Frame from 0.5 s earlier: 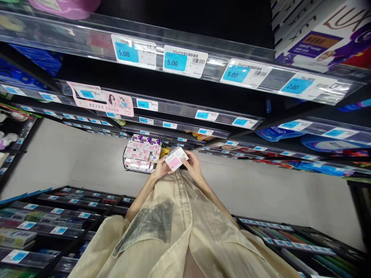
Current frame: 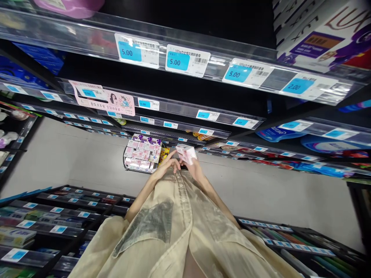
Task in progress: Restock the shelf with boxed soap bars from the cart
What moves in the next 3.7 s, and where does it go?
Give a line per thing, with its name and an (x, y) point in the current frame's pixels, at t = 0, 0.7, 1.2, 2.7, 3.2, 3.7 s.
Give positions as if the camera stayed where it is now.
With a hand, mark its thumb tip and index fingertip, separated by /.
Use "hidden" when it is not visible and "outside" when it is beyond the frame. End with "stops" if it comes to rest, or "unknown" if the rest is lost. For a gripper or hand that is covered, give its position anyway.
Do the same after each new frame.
pink and white LUX soap box: (186, 154) (182, 157) (165, 115) hidden hidden hidden
left hand: (171, 161)/(180, 153) (176, 155)/(178, 150) (161, 106)/(165, 91) unknown
right hand: (191, 157)/(182, 151) (194, 154)/(181, 156) (191, 158)/(178, 155) (214, 157)/(206, 152) (212, 156)/(204, 152) (202, 158)/(197, 155)

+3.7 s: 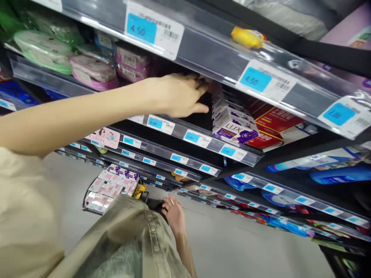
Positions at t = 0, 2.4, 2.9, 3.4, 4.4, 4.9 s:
pink and white LUX soap box: hidden (126, 197) (128, 204) (158, 196) (159, 203) (165, 211)
left hand: (189, 89)/(177, 108) (133, 193)/(133, 190) (132, 214)/(128, 214) (149, 205)/(148, 200) (150, 211)/(148, 194) (152, 218)/(153, 199)

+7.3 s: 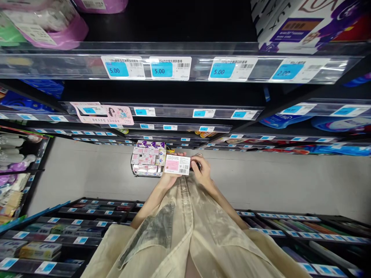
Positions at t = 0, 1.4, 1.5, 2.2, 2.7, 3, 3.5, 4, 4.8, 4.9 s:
pink and white LUX soap box: (177, 165) (197, 158) (202, 157) (202, 160) (201, 161) (202, 162) (207, 181) (199, 172) (173, 154) (173, 154)
left hand: (185, 173)/(180, 155) (188, 166)/(192, 149) (190, 165)/(189, 148) (191, 168)/(186, 150) (189, 168)/(187, 151) (189, 169)/(187, 153) (185, 177)/(192, 179) (187, 176)/(194, 175) (171, 167)/(158, 149) (172, 166)/(159, 149)
right hand: (192, 162)/(189, 160) (209, 151)/(188, 150) (215, 151)/(192, 146) (214, 152)/(192, 148) (210, 151)/(193, 145) (213, 154)/(191, 148) unknown

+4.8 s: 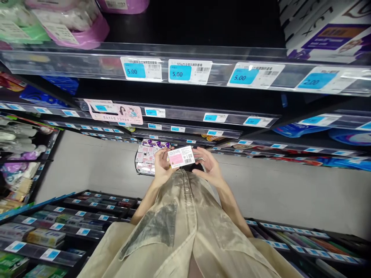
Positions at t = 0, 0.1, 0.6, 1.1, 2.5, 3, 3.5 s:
pink and white LUX soap box: (181, 157) (181, 157) (186, 162) (194, 171) hidden hidden hidden
left hand: (178, 170)/(166, 151) (179, 169)/(166, 150) (188, 169)/(185, 160) (189, 168)/(196, 160) unknown
right hand: (191, 171)/(197, 148) (191, 170)/(197, 148) (188, 172)/(189, 146) (206, 171)/(192, 148) (216, 162)/(205, 151) (220, 157)/(209, 148) (214, 160)/(205, 153)

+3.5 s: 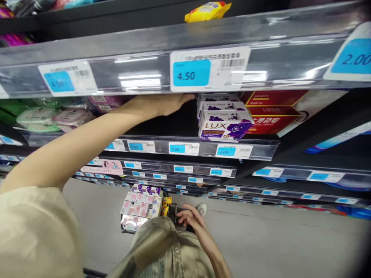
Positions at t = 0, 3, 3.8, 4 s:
pink and white LUX soap box: hidden (124, 251) (224, 276) outside
left hand: (173, 72)/(171, 98) (130, 247)/(123, 247) outside/(224, 265) outside

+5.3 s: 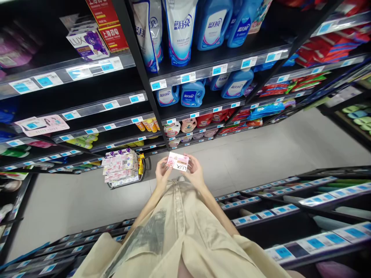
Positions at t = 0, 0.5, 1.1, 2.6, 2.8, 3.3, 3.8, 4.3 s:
pink and white LUX soap box: (178, 162) (171, 174) (174, 161) (177, 161) (177, 163) (176, 166) (180, 168) (183, 160)
left hand: (172, 168)/(167, 163) (169, 163)/(171, 161) (168, 162)/(165, 157) (176, 168)/(174, 161) (177, 170)/(170, 156) (177, 176)/(169, 156) (182, 180)/(171, 158) (182, 174)/(182, 160)
right hand: (179, 171)/(185, 156) (179, 168)/(177, 164) (182, 163)/(185, 161) (177, 168)/(179, 155) (178, 170)/(179, 156) (177, 174)/(177, 158) (182, 176)/(177, 163) (179, 165)/(182, 155)

